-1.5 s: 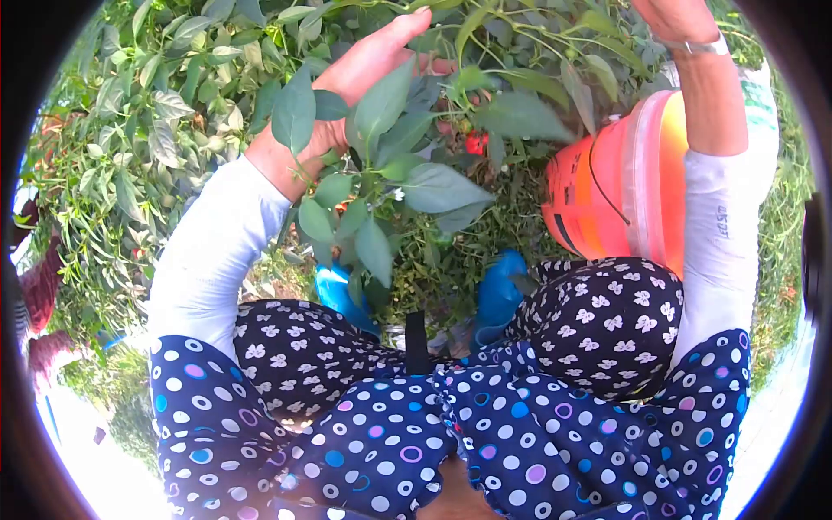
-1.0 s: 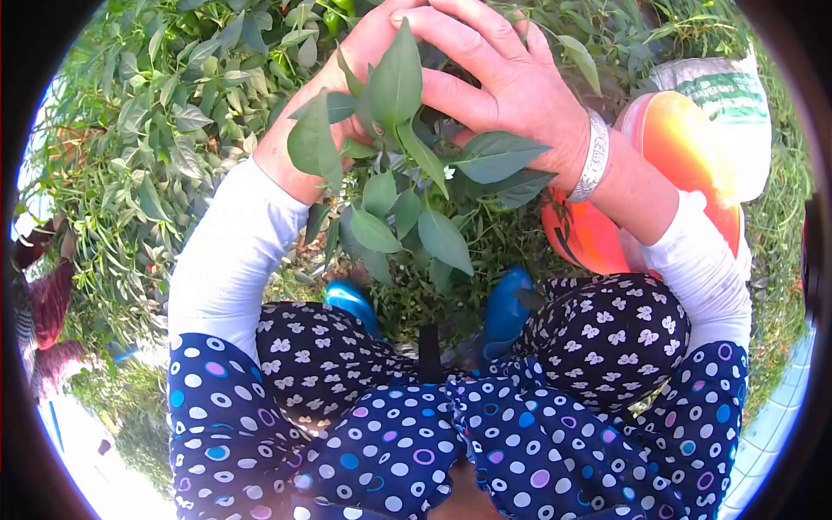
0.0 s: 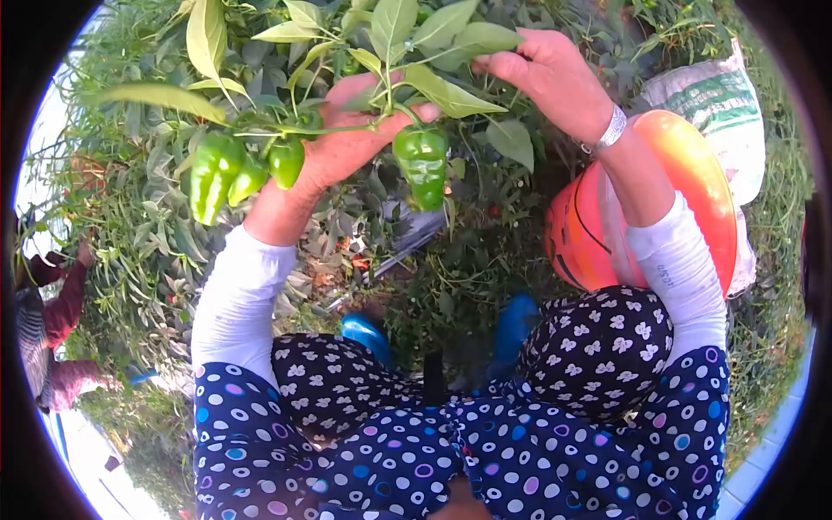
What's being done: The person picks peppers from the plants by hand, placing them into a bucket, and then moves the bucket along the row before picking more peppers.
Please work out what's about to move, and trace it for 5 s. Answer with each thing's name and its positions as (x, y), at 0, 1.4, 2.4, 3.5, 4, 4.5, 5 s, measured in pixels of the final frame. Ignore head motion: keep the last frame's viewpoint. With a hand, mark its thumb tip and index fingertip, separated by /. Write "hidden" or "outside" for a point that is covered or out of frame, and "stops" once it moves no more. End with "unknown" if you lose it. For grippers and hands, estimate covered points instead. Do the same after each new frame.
leafy pepper branch: (383, 84) (425, 54) (454, 102) (431, 70) (454, 85) (466, 93) (471, 98)
handful of green peppers: (234, 169) (467, 19) hidden (477, 59) (580, 92) (573, 83) (551, 124)
left hand: (432, 124)/(436, 79) (428, 78)/(433, 85) (439, 88)/(443, 74) (427, 98)/(439, 98) (455, 124)/(464, 118) (468, 137)/(472, 132) (469, 147)/(478, 131)
right hand: (485, 59)/(497, 68) (582, 35)/(566, 11) (472, 97)/(461, 93) (498, 104)/(501, 82) (547, 35)/(526, 44) (550, 57)/(537, 42) (512, 100)/(490, 95)

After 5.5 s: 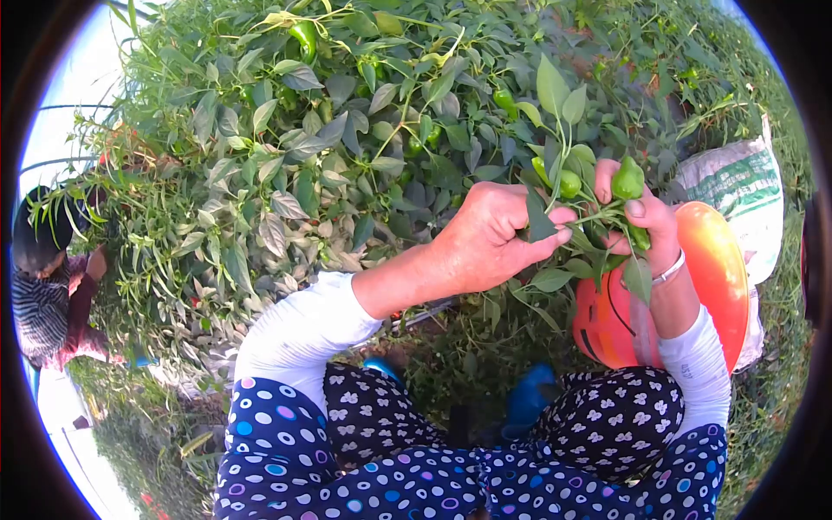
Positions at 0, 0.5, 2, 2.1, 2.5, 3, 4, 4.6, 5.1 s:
leafy pepper branch: (569, 201) (558, 223) hidden hidden hidden hidden hidden hidden hidden
handful of green peppers: (633, 214) (688, 314) hidden hidden hidden hidden hidden hidden hidden
left hand: (563, 239)/(565, 223) (545, 269)/(546, 251) (546, 277)/(548, 263) unknown
right hand: (629, 206)/(603, 200) (709, 313)/(706, 286) (569, 187)/(552, 185) unknown

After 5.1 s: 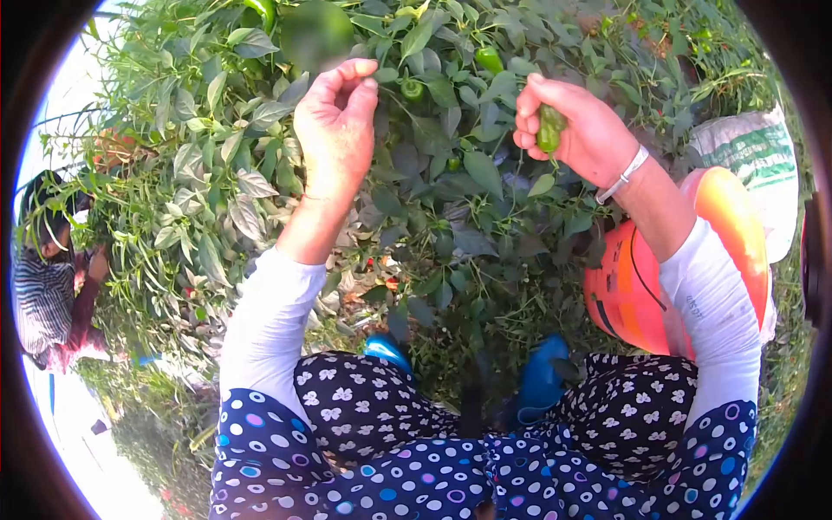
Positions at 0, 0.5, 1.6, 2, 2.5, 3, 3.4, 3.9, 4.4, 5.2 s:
handful of green peppers: (549, 130) hidden (561, 110) (516, 139) (675, 204) (753, 260) hidden hidden hidden hidden
leafy pepper branch: hidden (385, 149) (479, 124) (474, 153) (542, 162) (450, 109) (488, 89) (503, 91) (532, 121) (502, 94)
left hand: (375, 86)/(373, 66) (382, 67)/(396, 86) (448, 49)/(467, 54) (464, 69)/(472, 80) (530, 80)/(534, 85) (390, 21)/(416, 21) (429, 18)/(429, 12) (424, 25)/(433, 19) (453, 46)/(464, 39) (461, 97)/(474, 96)
right hand: (520, 89)/(515, 108) (413, 62)/(418, 69) (540, 62)/(512, 65) (480, 116)/(487, 120) (555, 94)/(561, 79) (755, 244)/(758, 226) (604, 129)/(584, 99) (572, 113)/(575, 104) (489, 165)/(495, 158) (483, 74)/(502, 73)

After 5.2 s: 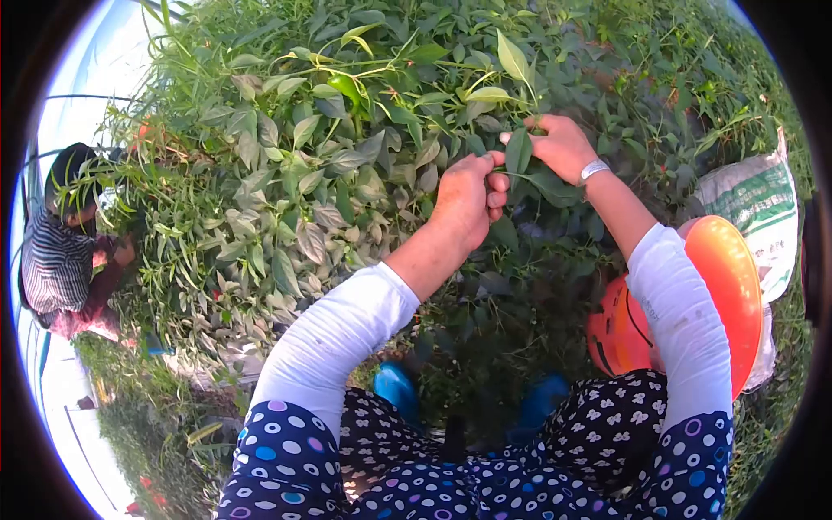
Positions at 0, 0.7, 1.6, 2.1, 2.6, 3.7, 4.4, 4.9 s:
leafy pepper branch: (523, 156) (463, 155) (463, 155) hidden hidden hidden hidden hidden
handful of green peppers: hidden (565, 146) (719, 315) hidden hidden hidden hidden hidden
leafy pepper branch: (364, 75) (364, 75) (364, 75) (364, 75) (370, 68) (561, 59) (533, 61) (505, 89)
handful of green peppers: hidden hidden hidden hidden hidden hidden (754, 192) (584, 101)
left hand: (489, 158)/(500, 157) (451, 114)/(414, 80) (436, 193)/(438, 194) (369, 90)/(379, 89) (407, 106)/(416, 102) (554, 98)/(546, 66) (527, 75)/(526, 67) (535, 74)/(525, 69)
right hand: (508, 138)/(524, 136) (570, 117)/(542, 119) (714, 338)/(717, 284) (590, 177)/(562, 129) (437, 61)/(420, 35) (643, 71)/(629, 49) (734, 114)/(719, 136) (551, 120)/(563, 91)

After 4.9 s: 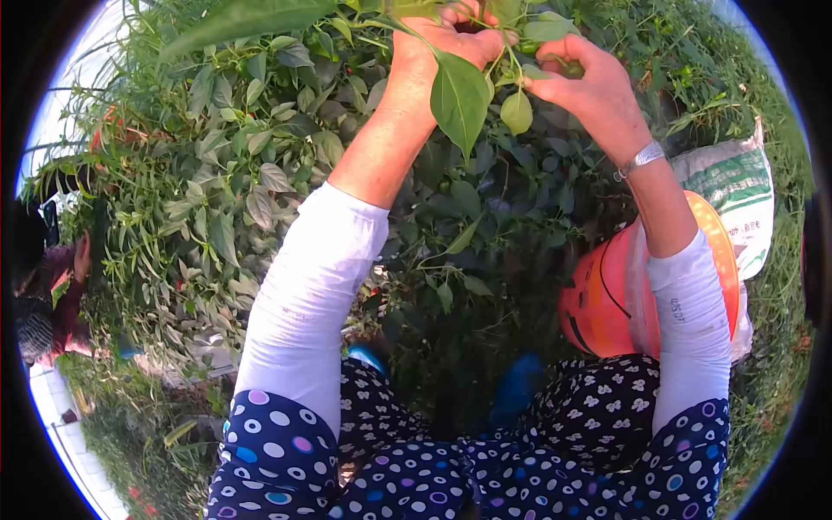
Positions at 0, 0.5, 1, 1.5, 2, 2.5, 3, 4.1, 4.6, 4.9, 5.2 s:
leafy pepper branch: (481, 45) (466, 81) (430, 107) (437, 92) (446, 112) (446, 123) hidden hidden hidden hidden hidden
handful of green peppers: (562, 65) (540, 110) (518, 119) (565, 118) (542, 106) (548, 113) (491, 144) (527, 145) (535, 103) (478, 95) (474, 96)
long green pepper: hidden hidden hidden hidden hidden hidden hidden (478, 114) (462, 87) (420, 84) (381, 83)
left hand: (512, 35)/(501, 31) outside (509, 5)/outside outside (502, 52)/(499, 26) (495, 32)/(499, 26) (353, 6)/(371, 1) (478, 79)/(479, 88) (459, 48)/(462, 50) (398, 43)/(396, 49) (364, 47)/(355, 69)
right hand: (526, 81)/(539, 56) (494, 76)/(489, 83) (489, 60)/(472, 76) (548, 44)/(512, 66) (511, 51)/(494, 68) (505, 58)/(492, 76) (471, 123)/(456, 101) (504, 115)/(499, 129) (527, 65)/(519, 71) (479, 51)/(465, 52) (473, 48)/(451, 42)

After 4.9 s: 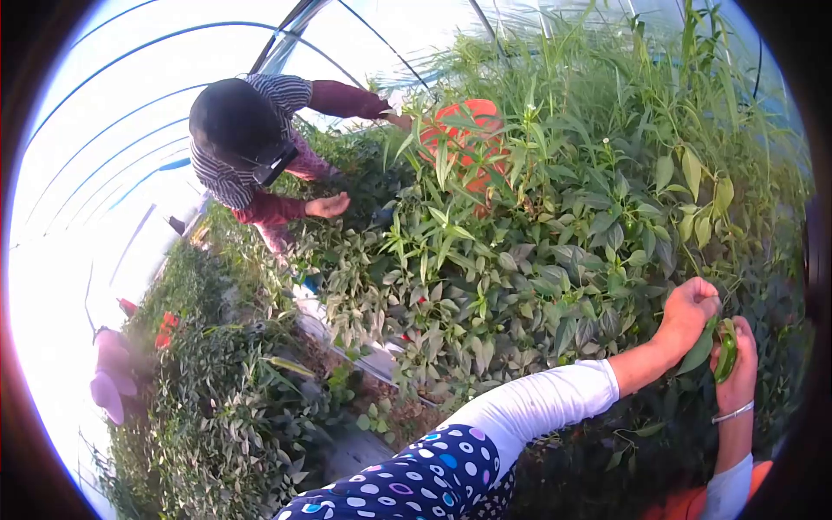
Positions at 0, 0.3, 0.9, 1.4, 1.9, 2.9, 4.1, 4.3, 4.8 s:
long green pepper: (709, 330) (693, 315) hidden hidden hidden hidden hidden hidden hidden
leafy sprig with small green pepper: hidden hidden hidden hidden hidden (570, 385) (567, 450) (579, 427) (598, 428)
left hand: (714, 298)/(712, 301) (698, 283)/(687, 295) (664, 402)/(666, 393) (647, 322)/(641, 303) (629, 361)/(630, 334) (575, 394)/(588, 383) (543, 412)/(553, 398) (572, 431)/(590, 410) (570, 424)/(586, 407)

